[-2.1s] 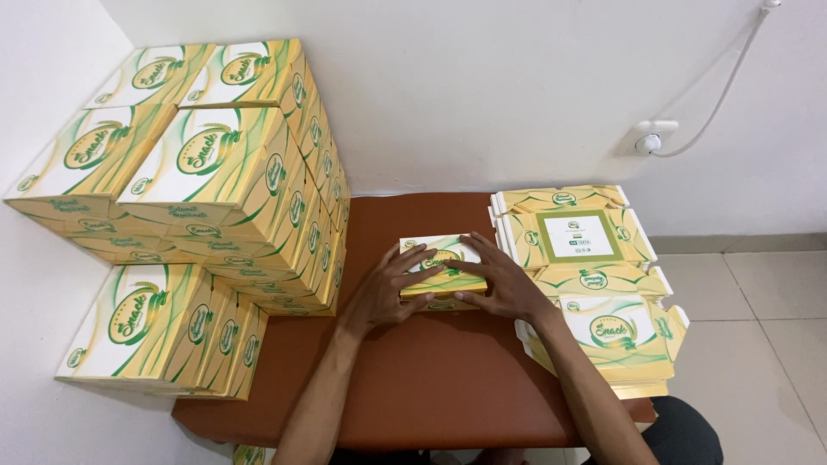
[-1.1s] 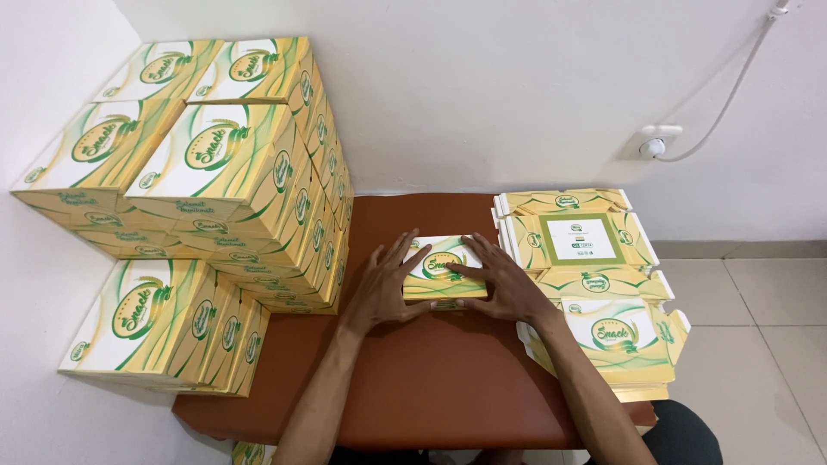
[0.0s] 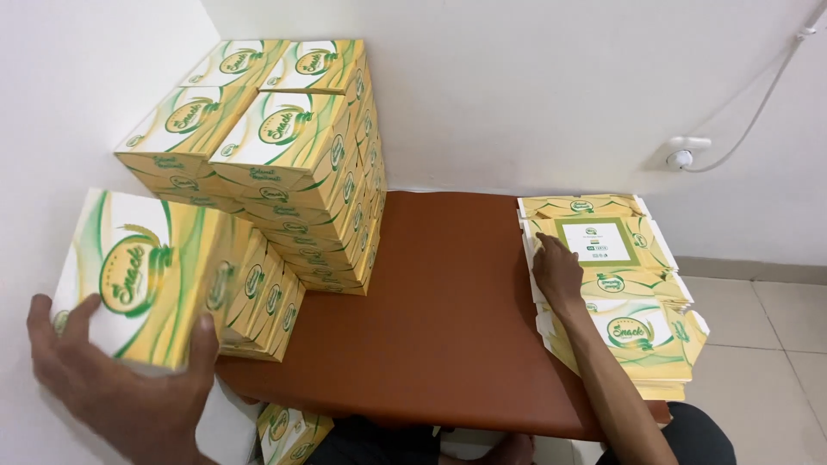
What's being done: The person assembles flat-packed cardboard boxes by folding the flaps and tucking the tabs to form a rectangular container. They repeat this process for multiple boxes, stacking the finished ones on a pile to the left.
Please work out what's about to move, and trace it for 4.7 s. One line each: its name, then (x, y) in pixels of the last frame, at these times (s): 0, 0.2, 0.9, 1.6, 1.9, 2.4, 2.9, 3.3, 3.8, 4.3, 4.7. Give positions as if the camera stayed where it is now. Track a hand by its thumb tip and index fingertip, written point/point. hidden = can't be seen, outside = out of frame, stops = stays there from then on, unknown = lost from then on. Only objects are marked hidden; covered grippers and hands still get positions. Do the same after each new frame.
assembled yellow snack box: (145, 278) (175, 261) (175, 251) stops
foldable snack box blank with white interior: (607, 280) (607, 279) (615, 276) (607, 155) (527, 194) (471, 228) (464, 231) stops
left hand: (196, 311)/(96, 303) (209, 272)/(151, 274) (278, 324)/(190, 291) (390, 291)/(380, 250) (459, 254)/(417, 195) (431, 241)/(428, 238) (423, 241)/(414, 227) (421, 234)/(421, 236) (425, 239)/(426, 243) (425, 231)/(407, 237) (447, 258)/(441, 253)
right hand: (543, 250)/(539, 233) (522, 251)/(549, 235) (539, 237)/(550, 230) (699, 159)/(687, 144) (615, 187)/(615, 175) (515, 252)/(531, 223) (492, 282)/(499, 256) (496, 275)/(502, 261) (493, 274)/(485, 257) (485, 277)/(486, 258) (485, 277)/(487, 256)

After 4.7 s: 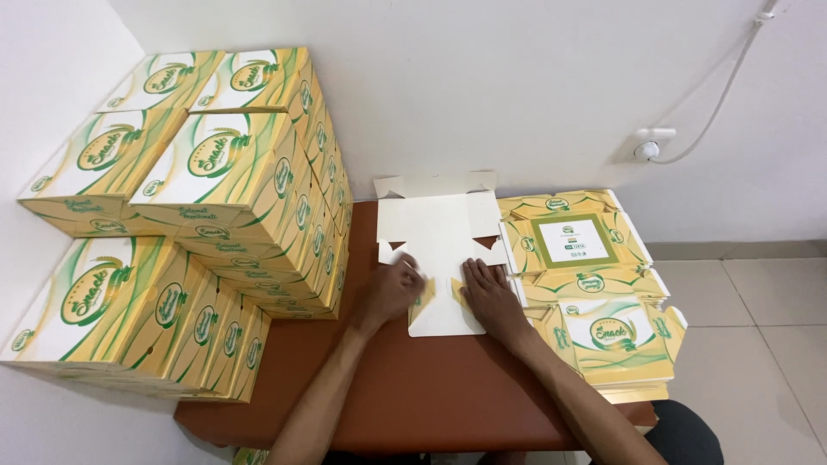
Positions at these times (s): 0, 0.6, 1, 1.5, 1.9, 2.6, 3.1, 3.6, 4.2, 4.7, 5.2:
foldable snack box blank with white interior: (438, 253) (439, 253) (437, 253) (440, 252) (438, 251) (440, 252) (437, 251) (439, 251) (436, 234) (436, 253) (436, 253)
left hand: (420, 275)/(413, 270) (427, 303)/(436, 268) (415, 311)/(413, 292) (430, 320)/(425, 302) (423, 269)/(392, 238) (425, 281)/(430, 263) (424, 280)/(427, 255) (415, 270)/(394, 260) (410, 263)/(405, 259) (412, 263)/(384, 236) (414, 267)/(388, 235)
right hand: (462, 288)/(462, 265) (461, 297)/(459, 256) (463, 315)/(459, 295) (455, 318)/(458, 294) (479, 276)/(483, 260) (474, 285)/(482, 266) (458, 284)/(450, 270) (475, 276)/(492, 255) (481, 281)/(479, 266) (495, 258)/(495, 243) (491, 254)/(499, 238)

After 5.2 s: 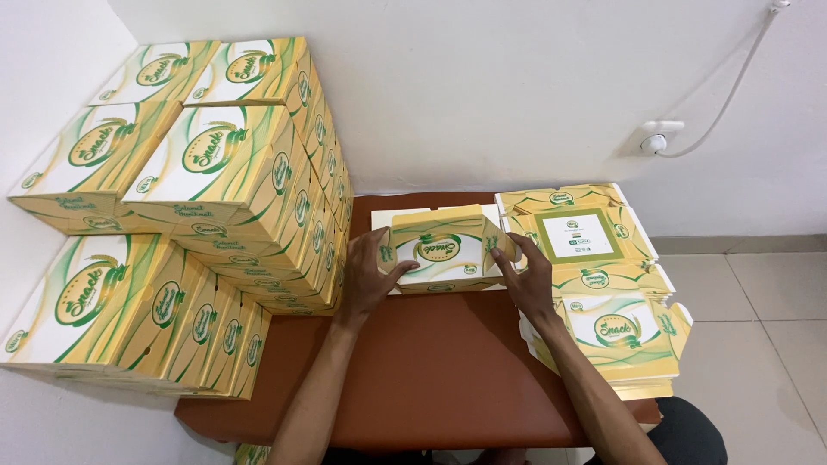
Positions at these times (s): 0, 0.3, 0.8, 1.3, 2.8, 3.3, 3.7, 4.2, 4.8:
foldable snack box blank with white interior: (438, 249) (439, 250) (437, 259) (439, 261) (437, 328) (442, 351) (456, 357) (446, 263) (444, 265)
left hand: (415, 263)/(389, 230) (412, 258)/(391, 236) (409, 269)/(405, 284) (440, 280)/(438, 262) (435, 336)/(449, 301) (426, 315)/(450, 279) (432, 330)/(466, 288) (441, 327)/(454, 287) (459, 345)/(459, 292)
right hand: (494, 250)/(502, 234) (478, 268)/(507, 231) (500, 268)/(486, 271) (486, 281)/(484, 276) (498, 348)/(493, 341) (464, 294)/(465, 254) (476, 287)/(462, 278) (502, 253)/(541, 210) (509, 253)/(504, 249)

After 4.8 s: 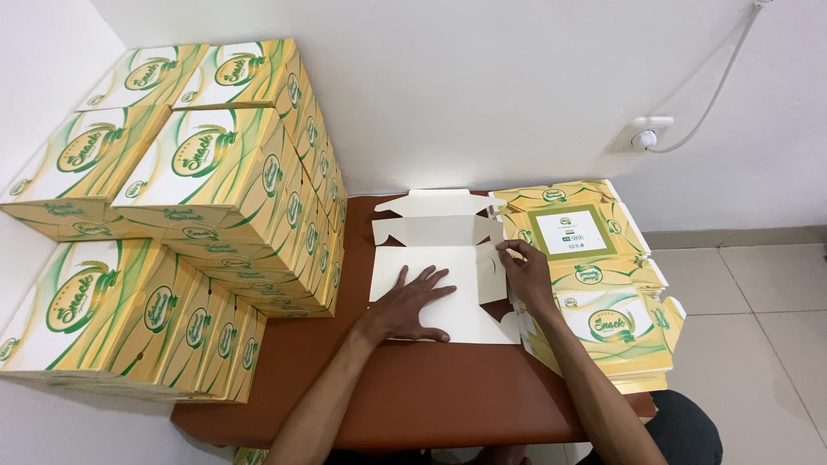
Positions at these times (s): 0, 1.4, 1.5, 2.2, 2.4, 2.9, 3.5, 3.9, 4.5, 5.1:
left hand: (455, 344)/(455, 291) (397, 256)/(393, 244) (396, 255)/(390, 245) (441, 314)/(431, 267) (426, 301)/(419, 253) (387, 291)/(404, 245) (392, 281)/(405, 233) (393, 270)/(396, 240) (403, 284)/(386, 265) (420, 276)/(422, 255)
right hand: (503, 251)/(499, 247) (457, 289)/(447, 270) (456, 291)/(445, 270) (445, 301)/(443, 270) (466, 274)/(457, 256) (491, 251)/(506, 227) (508, 256)/(498, 227) (489, 250)/(494, 230) (464, 362)/(445, 299) (468, 284)/(461, 260)

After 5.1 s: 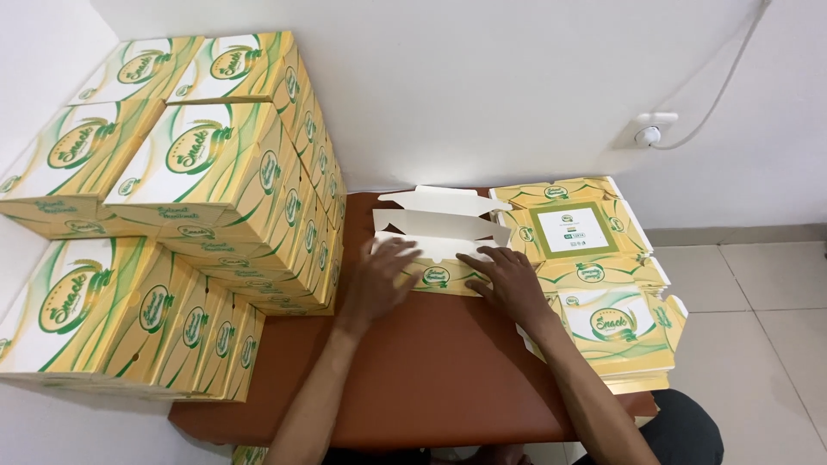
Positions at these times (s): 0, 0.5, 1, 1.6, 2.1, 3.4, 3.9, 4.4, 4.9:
foldable snack box blank with white interior: (439, 247) (438, 248) (437, 267) (485, 226) (483, 243) (474, 245) (454, 233) (450, 231) (445, 229)
left hand: (419, 274)/(422, 253) (445, 289)/(445, 257) (455, 327)/(449, 296) (425, 292)/(440, 292) (398, 306)/(412, 279) (439, 277)/(434, 270) (420, 262)/(414, 255) (426, 266)/(422, 258) (426, 273)/(436, 259)
right hand: (468, 282)/(461, 258) (477, 266)/(473, 247) (485, 257)/(480, 235) (552, 230)/(543, 218) (461, 316)/(461, 284) (464, 276)/(465, 275) (492, 270)/(477, 258) (474, 268)/(471, 255) (458, 260)/(455, 256)

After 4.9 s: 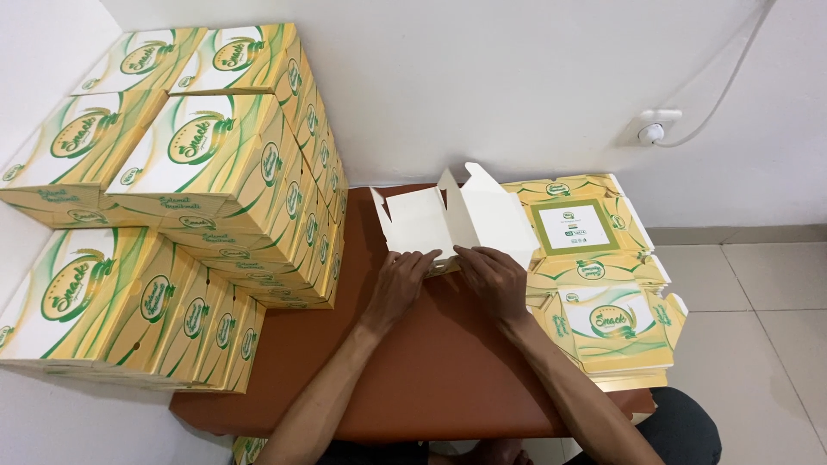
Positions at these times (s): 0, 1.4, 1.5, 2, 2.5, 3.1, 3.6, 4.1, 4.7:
foldable snack box blank with white interior: (446, 225) (446, 225) (446, 225) (437, 219) (427, 254) (430, 243) (423, 237) (425, 236) (430, 230)
left hand: (427, 268)/(437, 254) (434, 270)/(439, 262) (432, 273)/(442, 253) (437, 272)/(440, 248) (390, 263)/(405, 252) (431, 319)/(438, 277) (425, 266)/(427, 250) (436, 275)/(436, 249) (407, 285)/(418, 279)
right hand: (459, 255)/(455, 251) (457, 267)/(445, 254) (457, 265)/(445, 252) (450, 271)/(443, 254) (491, 246)/(490, 232) (487, 258)/(476, 289) (473, 297)/(458, 281) (461, 277)/(466, 267) (475, 268)/(456, 251)

